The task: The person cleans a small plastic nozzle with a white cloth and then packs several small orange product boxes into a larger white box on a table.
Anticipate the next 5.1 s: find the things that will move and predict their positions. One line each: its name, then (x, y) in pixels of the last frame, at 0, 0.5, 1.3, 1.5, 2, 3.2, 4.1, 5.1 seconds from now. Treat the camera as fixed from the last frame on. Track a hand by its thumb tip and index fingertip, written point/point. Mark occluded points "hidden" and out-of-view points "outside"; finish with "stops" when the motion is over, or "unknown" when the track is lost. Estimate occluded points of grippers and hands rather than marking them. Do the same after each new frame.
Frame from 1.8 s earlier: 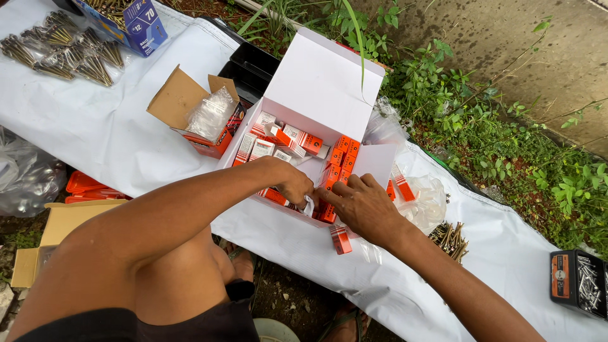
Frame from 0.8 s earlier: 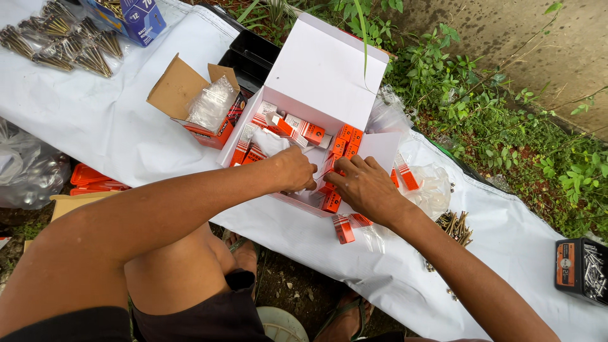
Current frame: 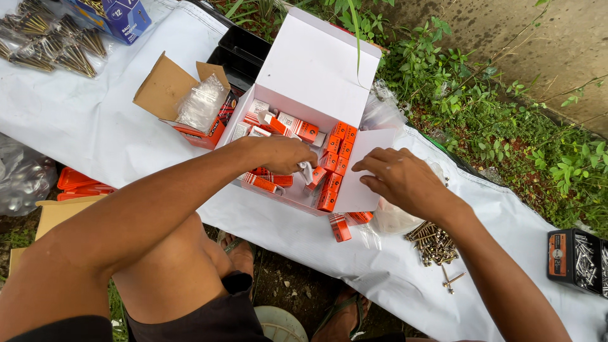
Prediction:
white cloth: (306, 171) (313, 178) (307, 173) (302, 157) (277, 139) (372, 86) (390, 79) (392, 53)
small white plastic nozzle bottle: hidden hidden hidden hidden hidden (401, 128) (421, 85) (402, 110)
left hand: (297, 169)/(310, 168) (314, 190)/(316, 172) (303, 179)/(311, 171) (298, 163)/(306, 155) (310, 111)/(306, 92) (350, 47)/(377, 66) (390, 89)/(395, 89) (398, 72)/(421, 67)
right hand: (364, 179)/(362, 173) (376, 172)/(374, 168) (371, 174)/(371, 171) (394, 164)/(389, 162) (405, 209)/(403, 196) (413, 137)/(420, 122) (420, 112)/(428, 99) (396, 117)/(400, 114)

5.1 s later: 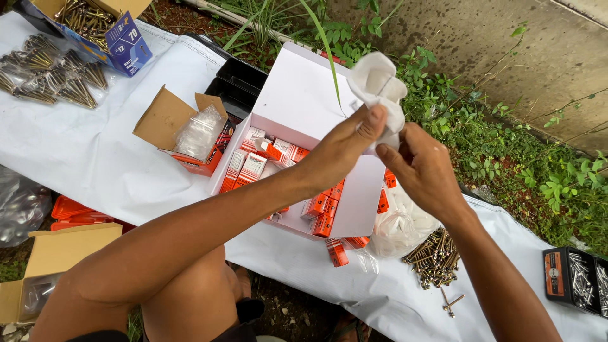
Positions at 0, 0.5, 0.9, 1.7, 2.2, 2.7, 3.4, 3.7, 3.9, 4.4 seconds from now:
white cloth: (377, 90) (367, 90) (377, 109) (262, 140) (258, 153) (254, 164) (317, 200) (340, 189) (335, 188) (342, 201)
small white plastic nozzle bottle: (390, 139) (413, 144) (416, 125) (392, 162) (388, 173) (390, 161) (398, 150) (408, 146) (407, 147) (403, 146)
small orange and white product box: hidden hidden hidden hidden hidden hidden (355, 198) (371, 180) stops
left hand: (383, 109)/(405, 101) (353, 78)/(376, 93) (387, 116)/(403, 120) (258, 148)/(263, 134) (255, 130)/(258, 126) (264, 133)/(259, 131) (336, 159)/(347, 172) (347, 144)/(363, 164) (342, 143)/(362, 163) (369, 165)/(372, 146)
right hand: (385, 145)/(389, 142) (382, 159)/(391, 140) (409, 140)/(422, 135) (385, 181)/(405, 185) (379, 191)/(397, 190) (381, 181)/(388, 151) (396, 156)/(393, 141) (421, 142)/(412, 137) (415, 142)/(405, 138) (409, 145)/(401, 138)

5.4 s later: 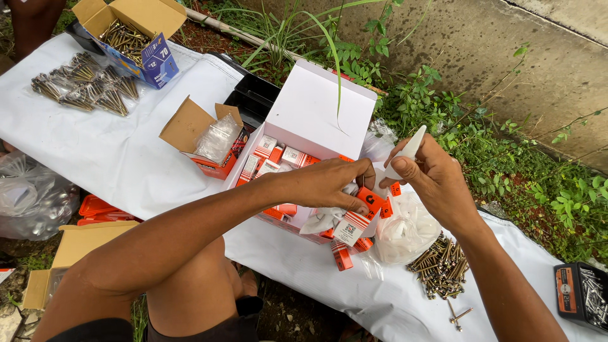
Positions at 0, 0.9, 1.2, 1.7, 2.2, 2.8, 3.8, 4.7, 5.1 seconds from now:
white cloth: (321, 220) (324, 209) (320, 204) (327, 194) (350, 164) (330, 196) (335, 200) (317, 199) (268, 221)
small white plastic nozzle bottle: (406, 155) (403, 164) (399, 169) (402, 146) hidden hidden hidden hidden hidden
small orange and white product box: (358, 217) (362, 196) (366, 188) (367, 177) (370, 166) (371, 171) (372, 175) (357, 186) (325, 208)
left hand: (368, 214)/(365, 188) (370, 197)/(372, 163) (369, 192)/(371, 159) (372, 179)/(369, 147) (369, 172)/(374, 149) (371, 175)/(375, 157) (372, 176)/(379, 152) (360, 174)/(363, 165) (298, 207)/(303, 202)
right hand: (390, 160)/(390, 154) (384, 171)/(409, 151) (388, 169)/(398, 159) (391, 184)/(393, 158) (388, 179)/(394, 166) (390, 173)/(394, 162) (390, 168)/(395, 164) (368, 183)/(373, 165) (336, 212)/(331, 193)

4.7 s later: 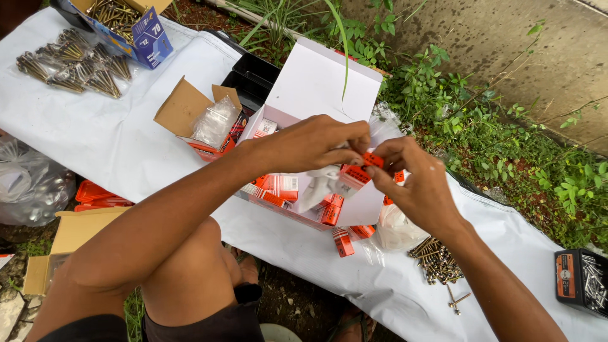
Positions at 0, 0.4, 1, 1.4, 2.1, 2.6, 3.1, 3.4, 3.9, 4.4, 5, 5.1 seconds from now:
white cloth: (318, 187) (268, 209) (275, 216) (282, 212) (305, 199) (291, 192) (291, 193) (292, 192) (291, 194) (283, 171) (279, 171) (279, 167)
small orange and white product box: (359, 173) (326, 196) (321, 209) (319, 215) stops
left hand: (363, 161)/(366, 151) (298, 194)/(303, 189) (311, 214)/(314, 205) (312, 201)/(313, 190) (314, 177)/(332, 165) (313, 166)/(318, 167) (320, 167)/(323, 166) (322, 163)/(326, 161) (318, 182)/(316, 172) (308, 183)/(310, 181) (307, 179)/(303, 177) (298, 177)/(297, 177)
right hand: (371, 170)/(377, 152) (338, 200)/(332, 180) (313, 223)/(326, 206) (315, 221)/(325, 210) (367, 170)/(357, 163) (353, 169)/(341, 166) (356, 171)/(334, 165) (356, 171)/(337, 166) (354, 172)/(336, 165) (354, 174)/(339, 164) (356, 173)/(341, 163) (360, 167)/(347, 157)

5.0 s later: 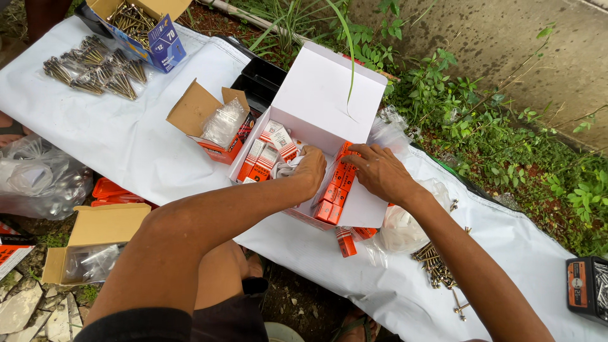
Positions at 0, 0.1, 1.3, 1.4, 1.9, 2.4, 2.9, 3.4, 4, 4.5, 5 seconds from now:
white cloth: (285, 169) (285, 165) (270, 169) (265, 172) (311, 166) (329, 165) (320, 184) (318, 167) (330, 174) (327, 177) (336, 126)
small white plastic nozzle bottle with orange logo: hidden hidden (299, 152) (295, 157) (333, 124) (343, 126) (321, 159) (339, 177) (350, 168) (349, 187) (347, 169)
left hand: (312, 177)/(309, 175) (304, 175)/(303, 175) (296, 145)/(303, 141) (296, 152)/(303, 149) (335, 132)/(338, 121) (328, 143)/(332, 110) (297, 143)/(325, 146) (317, 159)/(330, 153) (335, 182)/(334, 143) (328, 172)/(316, 182) (328, 118)/(334, 91)
right hand: (360, 172)/(345, 161) (365, 165)/(351, 155) (348, 151)/(343, 136) (337, 153)/(332, 136) (336, 143)/(338, 134) (348, 143)/(352, 133) (328, 179)/(334, 164) (331, 190)/(338, 182) (347, 186)/(351, 179) (333, 203)/(341, 169) (339, 168)/(338, 143)

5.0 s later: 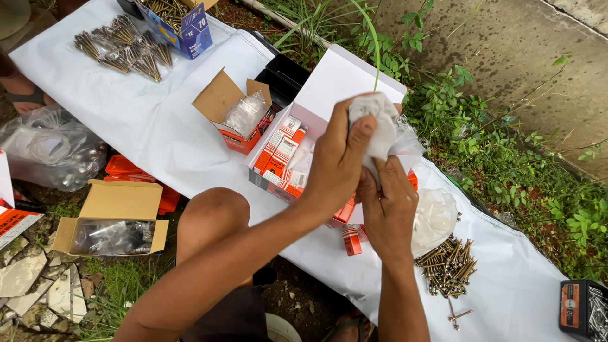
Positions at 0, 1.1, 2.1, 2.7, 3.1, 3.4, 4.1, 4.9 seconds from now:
white cloth: (375, 126) (351, 114) (325, 129) (316, 167) (318, 208) (312, 216) (335, 221) (346, 198)
small white plastic nozzle bottle with orange logo: (373, 169) (426, 158) (423, 153) (436, 160) (428, 174) (432, 181) (453, 196) (418, 169)
small orange and white product box: (335, 147) (335, 147) (329, 179) (334, 173) (351, 210) (351, 223) (378, 235) (366, 207)
left hand: (372, 117)/(375, 94) (355, 106)/(359, 115) (328, 168)/(331, 168) (333, 178)/(332, 156) (354, 205)/(366, 179) (357, 211)/(381, 181) (385, 223)/(393, 200) (372, 200)/(380, 173)
right hand: (366, 168)/(368, 144) (415, 170)/(442, 148) (411, 160)/(430, 148) (431, 161)/(441, 153) (426, 178)/(440, 165) (427, 185)/(439, 173) (441, 195)/(462, 187) (419, 168)/(423, 157)

